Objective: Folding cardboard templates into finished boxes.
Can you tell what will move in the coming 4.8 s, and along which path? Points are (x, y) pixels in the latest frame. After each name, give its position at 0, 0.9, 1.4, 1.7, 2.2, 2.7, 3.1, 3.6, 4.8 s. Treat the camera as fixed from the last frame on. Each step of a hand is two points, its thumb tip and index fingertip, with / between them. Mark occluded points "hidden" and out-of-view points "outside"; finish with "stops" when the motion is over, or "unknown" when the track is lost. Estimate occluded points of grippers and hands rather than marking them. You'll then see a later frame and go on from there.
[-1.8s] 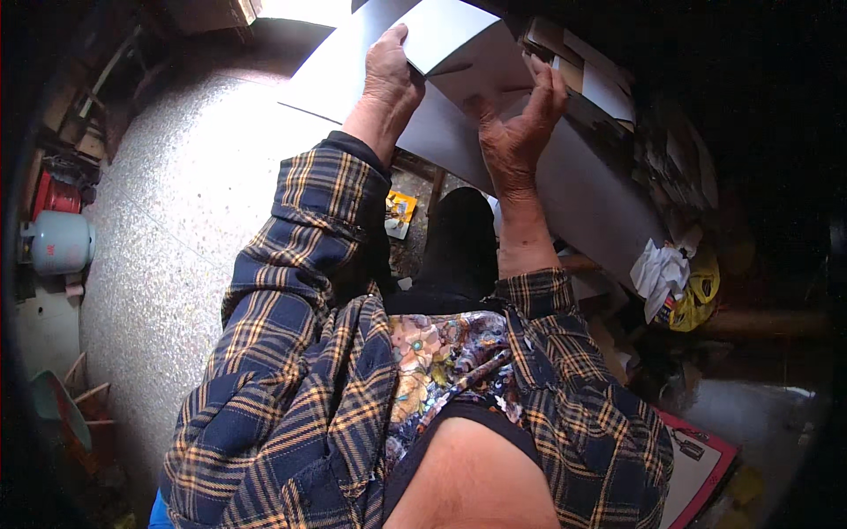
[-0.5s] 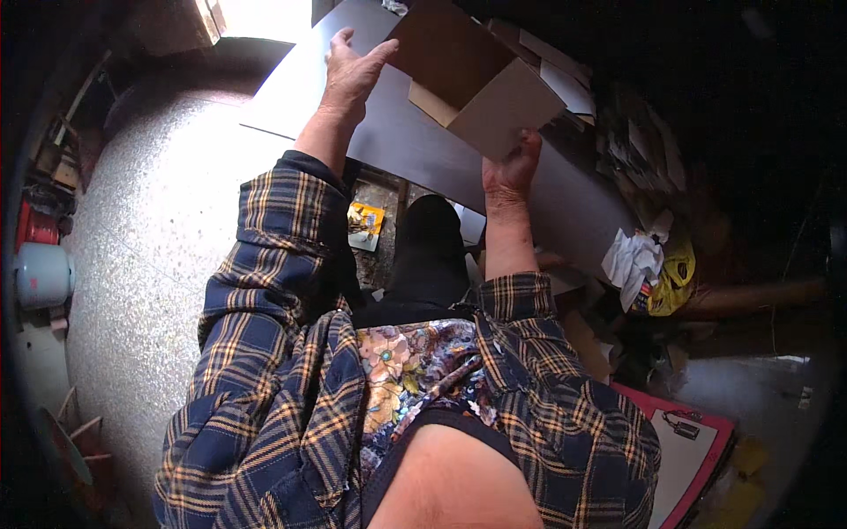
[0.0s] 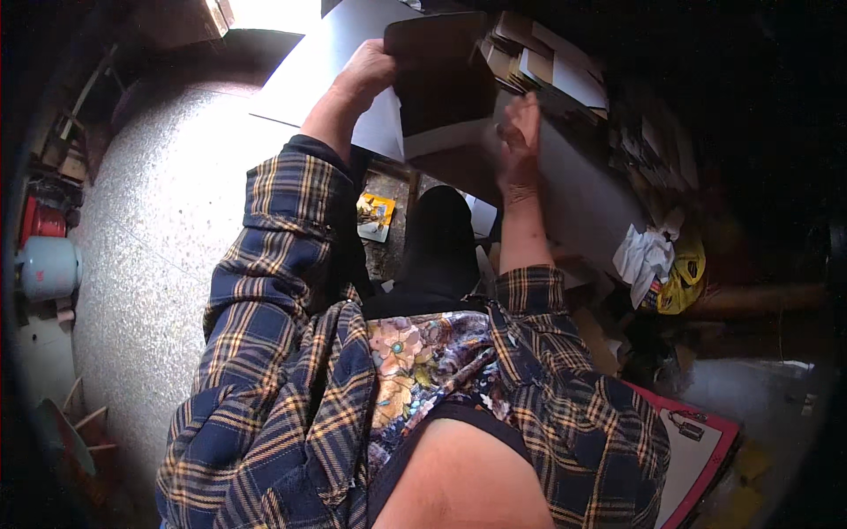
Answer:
white cardboard box: (443, 90) (502, 86) (506, 82) (484, 78) (491, 82) (486, 85) (502, 91) (490, 91) (499, 86)
left hand: (412, 57)/(418, 53) (416, 22)/(414, 21) (423, 25)/(422, 25) (444, 48)/(433, 40) (443, 55)/(436, 54) (438, 67)/(429, 67) (426, 35)/(424, 35) (449, 47)/(445, 46) (476, 93)/(466, 52)
right hand: (500, 115)/(514, 91) (481, 140)/(490, 121) (482, 131)/(511, 103) (462, 125)/(519, 89) (458, 133)/(511, 96) (459, 133)/(505, 99) (530, 111)/(512, 95) (523, 108)/(489, 86) (536, 108)/(504, 81)

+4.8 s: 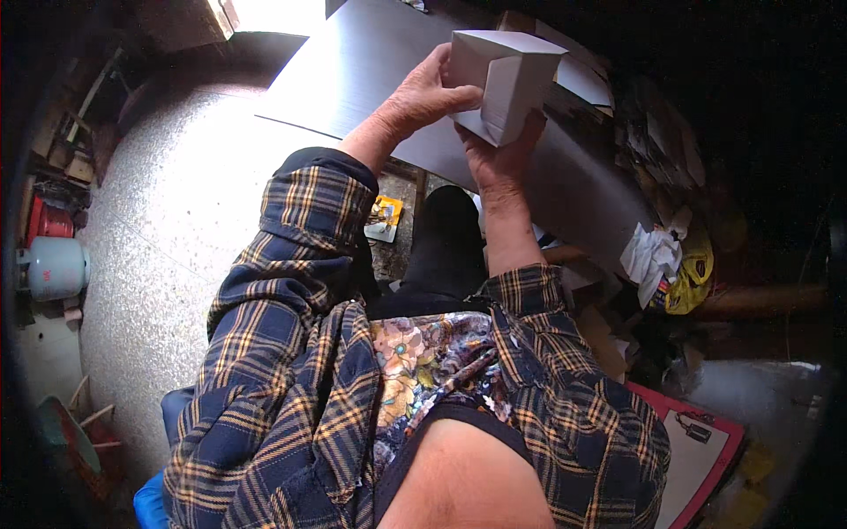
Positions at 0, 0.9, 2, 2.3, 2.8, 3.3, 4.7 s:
white cardboard box: (503, 85) (495, 85) (509, 106) (497, 122) (437, 181) (236, 293) hidden
left hand: (480, 93)/(469, 51) (482, 84)/(464, 54) (484, 122)/(473, 79) (483, 132)/(480, 77) (381, 257)/(359, 116) (242, 337)/(223, 312) (496, 96)/(484, 92)
right hand: (541, 107)/(508, 80) (531, 107)/(501, 83) (518, 136)/(510, 124) (492, 168)/(510, 140) (487, 181)/(491, 152) (477, 162)/(477, 144) (487, 163)/(484, 147)

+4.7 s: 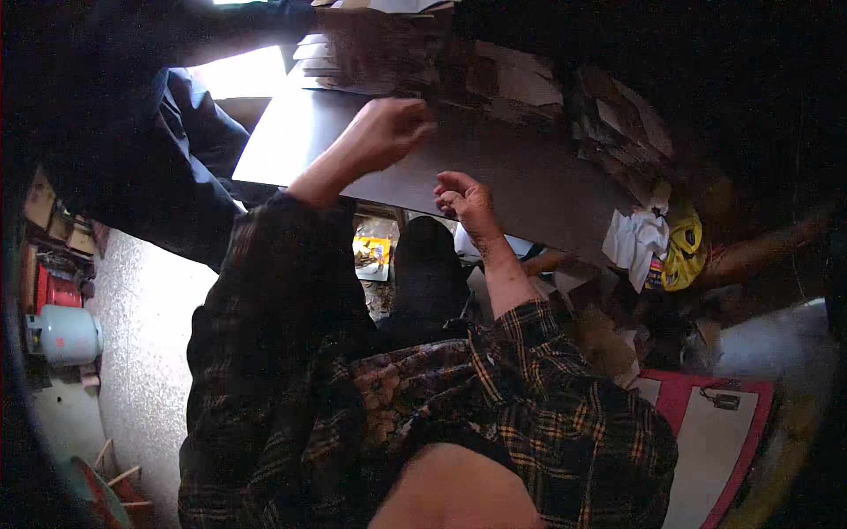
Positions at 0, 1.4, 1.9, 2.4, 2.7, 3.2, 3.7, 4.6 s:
white cardboard box: (513, 74) (513, 74) (503, 65) (506, 88) (499, 81) (464, 78) (399, 57) (427, 98)
left hand: (425, 127)/(414, 125) (413, 179)/(409, 163) (404, 179)/(408, 159) (424, 124)/(417, 114) (428, 113)/(425, 109) (401, 92)/(413, 95) (374, 65)/(394, 75) (344, 63)/(392, 74)
right hand: (440, 194)/(433, 178) (507, 98)/(522, 92) (511, 83)/(517, 79) (520, 138)/(525, 125) (527, 153)/(532, 138) (493, 159)/(493, 148) (439, 166)/(432, 159) (477, 168)/(493, 104)

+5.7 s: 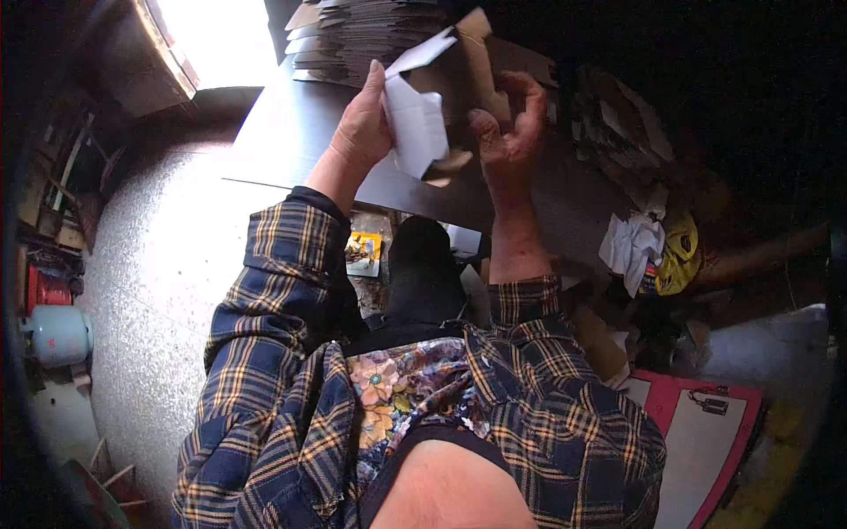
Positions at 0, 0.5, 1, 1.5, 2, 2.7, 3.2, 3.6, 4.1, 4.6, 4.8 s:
white cardboard box: (439, 98) (430, 104) (425, 107) (422, 115) (428, 124) (429, 110) (421, 109) (429, 122) (427, 121) (430, 113) (433, 111)
left hand: (375, 62)/(418, 76) (361, 58)/(409, 72) (348, 55)/(403, 67) (351, 54)/(405, 64) (361, 54)/(417, 68) (355, 58)/(408, 66) (353, 57)/(411, 67) (365, 58)/(417, 74) (369, 59)/(417, 74) (360, 58)/(410, 68) (362, 58)/(414, 66)
right hand: (478, 107)/(506, 76) (488, 104)/(491, 63) (471, 121)/(469, 88) (475, 129)/(478, 87) (463, 138)/(468, 92) (524, 128)/(450, 99) (457, 141)/(446, 129) (447, 118)/(489, 72) (432, 146)/(433, 105) (457, 147)/(452, 107) (452, 139)/(462, 111)

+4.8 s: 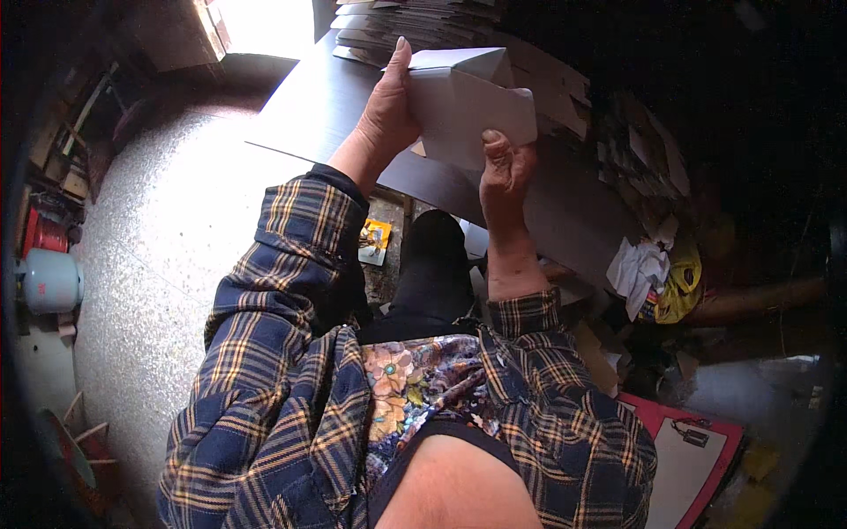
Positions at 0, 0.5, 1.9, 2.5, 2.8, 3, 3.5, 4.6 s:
white cardboard box: (466, 106) (458, 95) (430, 84) (426, 93) (449, 101) (432, 99) (453, 103) (503, 129)
left hand: (403, 39)/(453, 57) (397, 39)/(447, 48) (450, 62)/(449, 68) (459, 148)/(448, 140) (453, 99)/(455, 75) (400, 75)/(384, 63) (415, 95)/(409, 99) (426, 63)/(434, 76)
right hand: (481, 137)/(495, 111) (477, 124)/(509, 100) (463, 126)/(474, 106) (469, 143)/(493, 123) (463, 138)/(502, 105) (438, 148)/(477, 100) (442, 155)/(445, 151) (533, 147)/(495, 123)

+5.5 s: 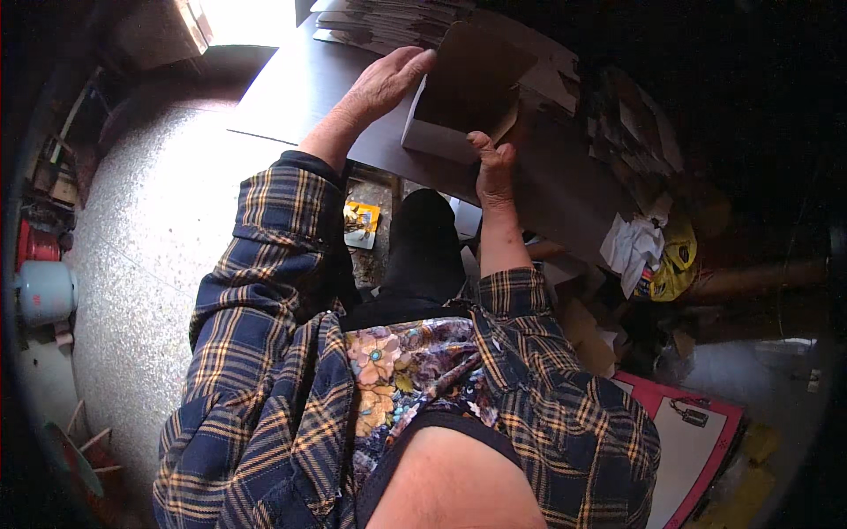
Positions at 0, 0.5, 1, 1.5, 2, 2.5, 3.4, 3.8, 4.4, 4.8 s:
white cardboard box: (463, 95) (408, 81) (194, 254) hidden hidden hidden hidden hidden hidden hidden
white cardboard box template with printed mark: (545, 66) (545, 66) (545, 66) (545, 66) (533, 46) (538, 45) (471, 57) (465, 34) (476, 38) (492, 37)
left hand: (432, 58)/(426, 50) (372, 65)/(366, 59) (199, 256)/(201, 249) (196, 212)/(205, 202) (457, 72)/(463, 75) (466, 86)/(468, 89) (426, 48)/(425, 49) (403, 62)/(418, 30) (415, 74)/(443, 47) (434, 84)/(452, 67)
right hand: (470, 134)/(501, 107) (492, 128)/(482, 116) (453, 132)/(452, 117) (474, 124)/(474, 112) (542, 89)/(568, 75) (542, 100)/(557, 93) (499, 138)/(499, 125) (531, 115)/(561, 101) (524, 112)/(535, 93) (530, 102)/(542, 83)

